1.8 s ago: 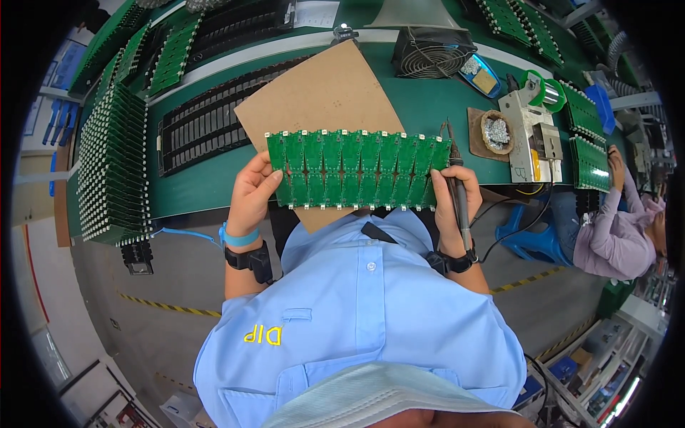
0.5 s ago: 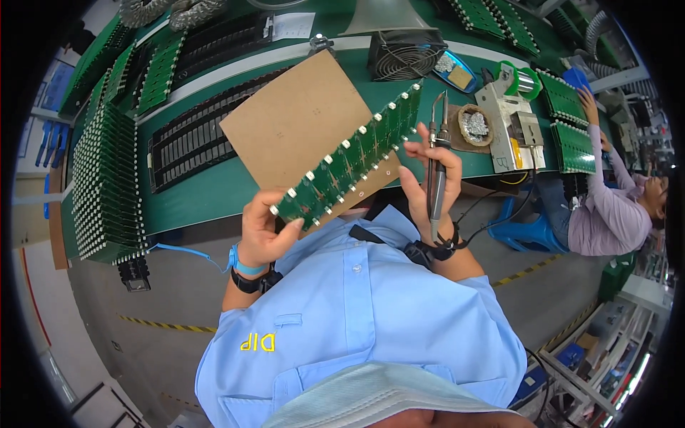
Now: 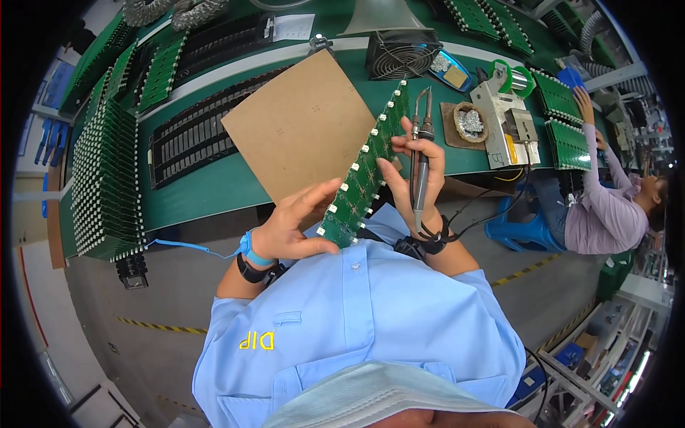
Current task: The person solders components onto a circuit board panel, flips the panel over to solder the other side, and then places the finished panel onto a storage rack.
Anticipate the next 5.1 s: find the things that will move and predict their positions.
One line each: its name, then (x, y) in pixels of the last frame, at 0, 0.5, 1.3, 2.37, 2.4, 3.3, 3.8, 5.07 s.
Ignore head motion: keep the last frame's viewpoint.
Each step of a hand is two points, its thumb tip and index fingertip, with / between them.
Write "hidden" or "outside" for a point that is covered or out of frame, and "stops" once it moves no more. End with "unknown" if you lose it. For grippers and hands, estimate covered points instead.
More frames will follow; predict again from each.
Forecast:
green circuit board panel: (366, 169) (382, 168) (358, 163) (275, 145) (277, 147) (291, 163) (163, 241) (125, 260)
soldering iron: (420, 160) (430, 168) (436, 158) (443, 152) (443, 152) (444, 152) (452, 155) (449, 148)
left hand: (337, 240)/(341, 179) (367, 203)/(374, 148) (325, 172)/(348, 144) (244, 173)/(256, 153) (246, 176)/(258, 154) (274, 147)/(279, 114) (116, 260)/(108, 250) (101, 276)/(97, 270)
right hand: (378, 162)/(409, 140) (388, 168)/(418, 149) (408, 150)/(425, 136) (427, 137)/(435, 130) (427, 137)/(435, 130) (430, 135)/(437, 126) (437, 131)/(441, 123) (435, 123)/(437, 118)

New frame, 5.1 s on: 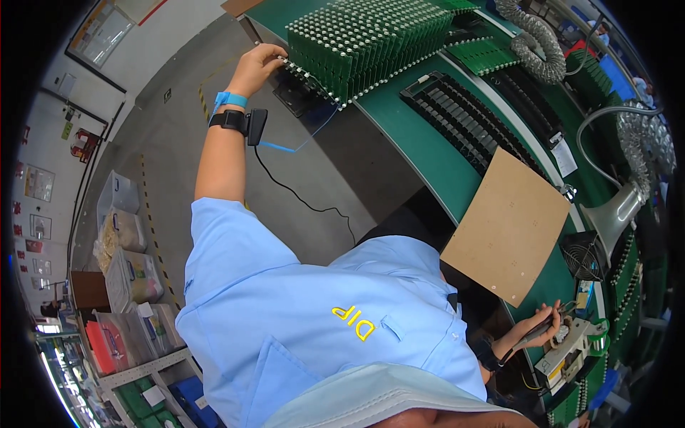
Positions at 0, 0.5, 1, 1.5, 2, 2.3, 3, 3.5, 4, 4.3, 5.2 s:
left hand: (280, 60)/(284, 54) (277, 64)/(281, 57) (275, 65)/(278, 59) (288, 56)/(291, 48) (288, 58)/(290, 49) (289, 60)/(289, 50) (292, 62)/(292, 51) (309, 57)/(307, 34) (434, 77)/(439, 61) (459, 47)/(451, 50) (450, 46)/(446, 50)

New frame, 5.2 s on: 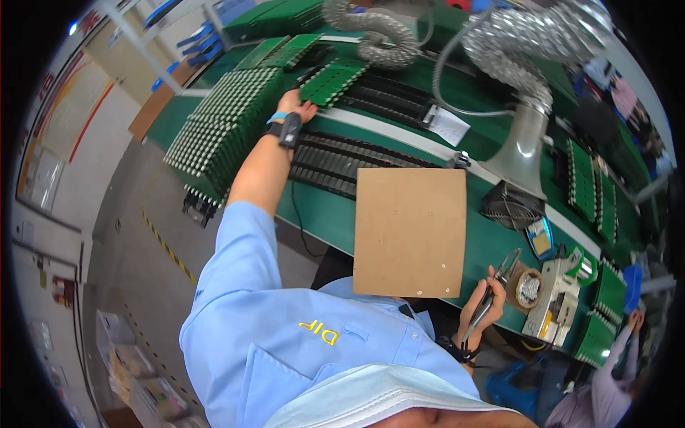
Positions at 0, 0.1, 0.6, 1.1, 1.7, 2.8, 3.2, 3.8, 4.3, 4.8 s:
green circuit board panel: (333, 80) (313, 77) (331, 78) (328, 68) (333, 144) (419, 240) (415, 233) (414, 220) (400, 214) (381, 203)
soldering iron: (489, 296) (487, 293) (494, 303) (491, 294) (488, 299) (507, 306) (501, 306) (489, 305) (477, 299) (543, 297)
left hand: (298, 90)/(300, 95) (302, 88)/(304, 90) (310, 89)/(311, 89) (305, 86)/(307, 84) (261, 167)/(276, 156) (335, 194)/(361, 194) (340, 183)/(369, 183) (364, 206)/(386, 191) (358, 195)/(396, 194) (339, 185)/(370, 182)
right hand: (482, 283)/(487, 278) (485, 281)/(490, 277) (490, 279)/(495, 276) (486, 281)/(491, 276) (482, 278)/(489, 273) (491, 291)/(507, 279) (485, 290)/(502, 278) (470, 282)/(492, 271) (466, 274)/(476, 257) (552, 303)/(543, 283)

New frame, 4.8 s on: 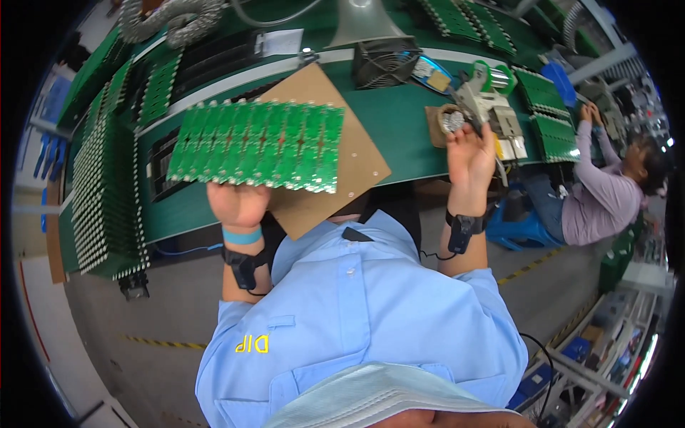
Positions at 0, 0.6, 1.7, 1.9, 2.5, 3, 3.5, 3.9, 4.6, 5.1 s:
green circuit board panel: (257, 144) (232, 152) (190, 171) hidden hidden hidden hidden hidden (339, 224) hidden
soldering iron: (477, 126) (452, 127) stops
brown cardboard sheet: (326, 155) (311, 154) (296, 152) (272, 154) (273, 152) (264, 162) (284, 154) (294, 156) (301, 147) (300, 158)
left hand: (209, 159)/(232, 134) (189, 169)/(208, 143) (190, 164)/(212, 142) (208, 168)/(225, 151) (202, 164)/(225, 142) unknown
right hand: (490, 127)/(468, 114) (381, 187)/(368, 150) (409, 149)/(407, 126) (367, 140)/(361, 118) (361, 141)/(349, 123) (374, 149)/(350, 137) (299, 160)/(285, 137) (327, 124)/(323, 87) (354, 85)/(338, 95) (346, 94)/(335, 104)

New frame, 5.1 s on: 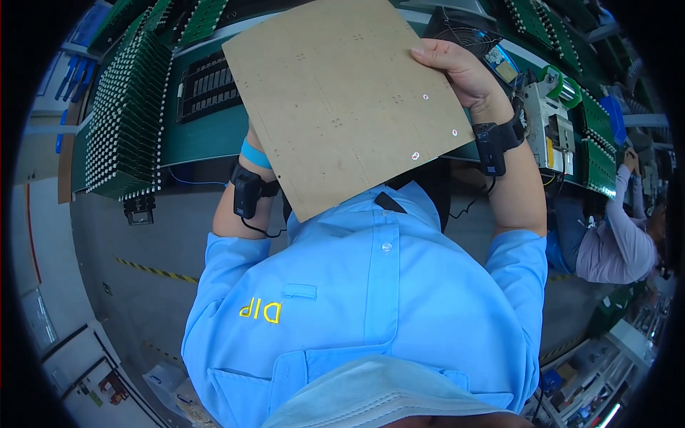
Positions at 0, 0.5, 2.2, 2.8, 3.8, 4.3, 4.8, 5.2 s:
green circuit board panel: hidden hidden (359, 88) (343, 106) (344, 96) (346, 89) stops
brown cardboard sheet: (348, 104) (347, 105) (369, 91) (355, 104) (356, 92) stops
left hand: (282, 97)/(305, 89) (282, 101)/(299, 92) (333, 104)/(369, 55) (344, 142)/(376, 108) (349, 132)/(374, 103) (369, 139)/(384, 113) (380, 156)/(394, 135) (378, 156)/(399, 142)
right hand: (414, 50)/(399, 58) (411, 52)/(396, 59) (328, 120)/(334, 73) (354, 189)/(340, 160) (382, 202)/(380, 191) (394, 186)/(395, 181) (462, 141)/(457, 126) (523, 157)/(515, 139)

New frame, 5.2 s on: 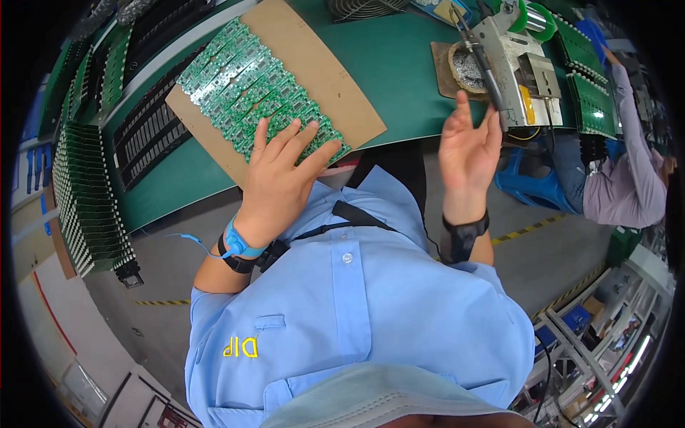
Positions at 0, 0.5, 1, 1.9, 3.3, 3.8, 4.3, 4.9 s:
soldering iron: (482, 66) (484, 71) (420, 151) (417, 200) (412, 199) (411, 200) (417, 201) (443, 177)
left hand: (315, 164)/(330, 143) (304, 169)/(336, 153) (323, 176)/(340, 155) (324, 179)/(342, 153) stops
right hand: (495, 114)/(481, 92) (520, 109)/(505, 84) (451, 164)/(433, 141) (408, 194)/(411, 183) (405, 196)/(408, 186) (401, 197)/(406, 187) (410, 195)/(413, 183) (442, 156)/(450, 143)

